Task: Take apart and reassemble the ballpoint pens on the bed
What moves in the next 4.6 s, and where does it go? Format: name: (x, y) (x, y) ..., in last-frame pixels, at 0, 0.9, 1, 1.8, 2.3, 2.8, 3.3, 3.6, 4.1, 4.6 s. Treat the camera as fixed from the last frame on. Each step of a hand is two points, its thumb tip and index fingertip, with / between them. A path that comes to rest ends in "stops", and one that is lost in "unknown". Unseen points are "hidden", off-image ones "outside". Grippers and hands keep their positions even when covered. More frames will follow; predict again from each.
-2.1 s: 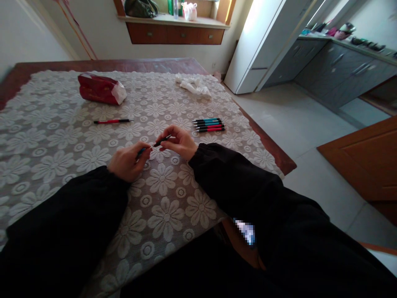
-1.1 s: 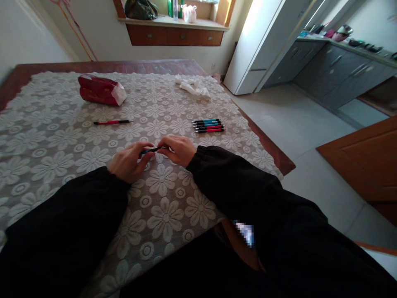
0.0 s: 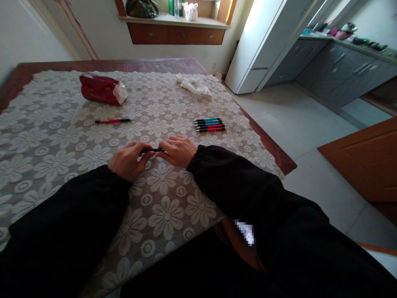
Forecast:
blue ballpoint pen: (155, 150) (152, 146) (152, 147) (153, 149) (154, 146) (154, 147) (156, 149) (157, 150) (156, 147) (159, 137)
left hand: (153, 152)/(151, 149) (149, 149)/(147, 146) (149, 149)/(147, 149) (153, 151)/(152, 148) (150, 149)/(148, 151) (151, 150)/(151, 154) (152, 151)/(155, 151) (153, 153)/(155, 150) (152, 152)/(155, 148) (144, 146)/(149, 142)
right hand: (153, 155)/(162, 151) (161, 146)/(159, 142) (160, 146)/(159, 143) (161, 148)/(164, 149) (165, 143)/(168, 141) (167, 144)/(170, 145) (167, 145)/(168, 143) (166, 149)/(171, 147) (168, 146)/(172, 145) (176, 132)/(176, 134)

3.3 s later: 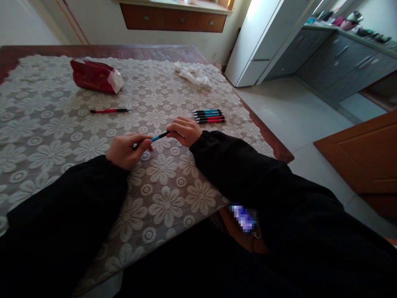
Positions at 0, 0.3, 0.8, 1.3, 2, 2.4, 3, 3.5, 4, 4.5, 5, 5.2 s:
blue ballpoint pen: (155, 139) (156, 141) (156, 138) (158, 127) (198, 121) (208, 125) (213, 124) stops
red ballpoint pen (barrel): (110, 111) (110, 111) (110, 111) (110, 111) (110, 111) (109, 112) (149, 120) (165, 131) (161, 141) stops
black pen grip with tip: (122, 110) (122, 110) (122, 110) (122, 110) (122, 110) (122, 112) (158, 110) (156, 128) (152, 142) (154, 145) stops
left hand: (150, 142)/(154, 142) (151, 144)/(154, 141) (150, 143)/(154, 140) (143, 137)/(147, 133) (153, 145)/(153, 135) (106, 111)/(108, 101) (150, 122)/(150, 123) (153, 138)/(146, 125) (156, 144)/(157, 139) (153, 147)/(152, 150) (156, 145)/(155, 144) (158, 145)/(157, 145)
right hand: (166, 136)/(166, 135) (165, 141)/(170, 139) (168, 137)/(171, 137) (175, 122)/(175, 125) (191, 112)/(189, 113) (202, 129)/(203, 123) (179, 124)/(177, 121) (157, 129)/(158, 133) (160, 141)/(160, 141) (161, 146)/(162, 145) (160, 144)/(162, 142) (159, 143)/(162, 143)

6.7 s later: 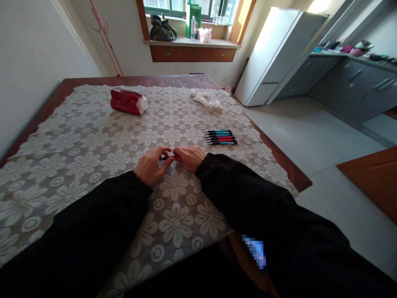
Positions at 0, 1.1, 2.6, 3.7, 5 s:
red ballpoint pen (barrel): (174, 156) (174, 154) (178, 151) (176, 153) (187, 146)
left hand: (172, 158)/(171, 155) (169, 155)/(169, 157) (165, 152)/(165, 158) (167, 156)/(166, 154) (170, 158)/(168, 155)
right hand: (174, 158)/(174, 155) (174, 155)/(173, 154) (181, 152)/(174, 153) (182, 157)/(175, 156) (188, 146)/(182, 145)

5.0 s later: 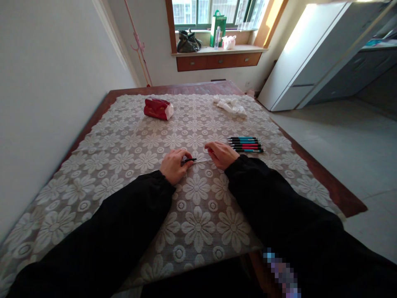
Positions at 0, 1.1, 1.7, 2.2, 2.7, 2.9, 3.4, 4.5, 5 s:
left hand: (193, 162)/(191, 159) (185, 164)/(193, 160) (183, 159)/(189, 158) (191, 164)/(191, 161) (191, 165)/(192, 164) (186, 162)/(190, 159) (183, 158)/(186, 155) (188, 157)/(190, 155) (196, 164)/(195, 161)
right hand: (211, 151)/(205, 150) (213, 152)/(203, 151) (214, 154)/(209, 155) (210, 159)/(209, 159) (209, 158)/(209, 159) (210, 156)/(209, 156) (212, 153)/(210, 153) (208, 155)/(207, 157) (203, 159)/(201, 160)

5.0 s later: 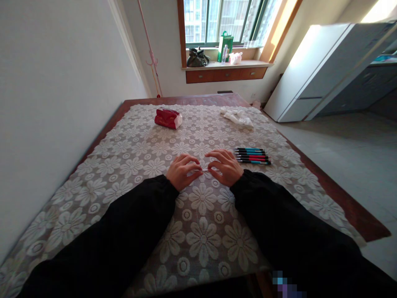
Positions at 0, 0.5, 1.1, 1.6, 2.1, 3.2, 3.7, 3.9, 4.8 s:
left hand: (202, 173)/(201, 171) (201, 173)/(202, 173) (195, 175)/(204, 167) (190, 172)/(199, 166) (197, 172)/(201, 170) (203, 175)/(203, 174) (202, 174)/(203, 173) stops
right hand: (209, 168)/(208, 170) (215, 164)/(214, 165) (214, 161)/(214, 164) (216, 171)/(214, 170) (213, 166)/(210, 166) (209, 173)/(208, 174) (209, 172)/(208, 173) (209, 173)/(207, 173) (212, 167)/(204, 163)

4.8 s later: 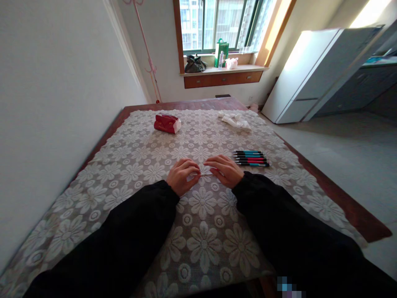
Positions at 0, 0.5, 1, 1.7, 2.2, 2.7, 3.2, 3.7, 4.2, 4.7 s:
red ballpoint pen (barrel): (213, 170) (216, 166) (210, 172) (207, 174) (212, 163) (214, 162) (214, 163) (215, 163) (214, 162) (213, 165)
thin white ink refill: (206, 175) (207, 173) (202, 175) (200, 175) (206, 174) (208, 177) (208, 178) (207, 175) (205, 171) (204, 167)
left hand: (201, 175)/(200, 174) (199, 174)/(199, 174) (199, 175)/(199, 175) (200, 175)/(200, 176) (197, 174)/(202, 174) (194, 177)/(199, 176) (194, 177)/(199, 177) (192, 178)/(197, 175) (193, 167)/(193, 167) (194, 168)/(195, 169)
right hand: (212, 170)/(204, 167) (217, 166)/(216, 166) (213, 171)/(212, 171) (208, 174)/(207, 173) (212, 168)/(210, 159) (215, 166)/(212, 161) (213, 167)/(214, 156) (215, 166)/(213, 164) (216, 163)/(212, 165) (213, 166)/(212, 168)

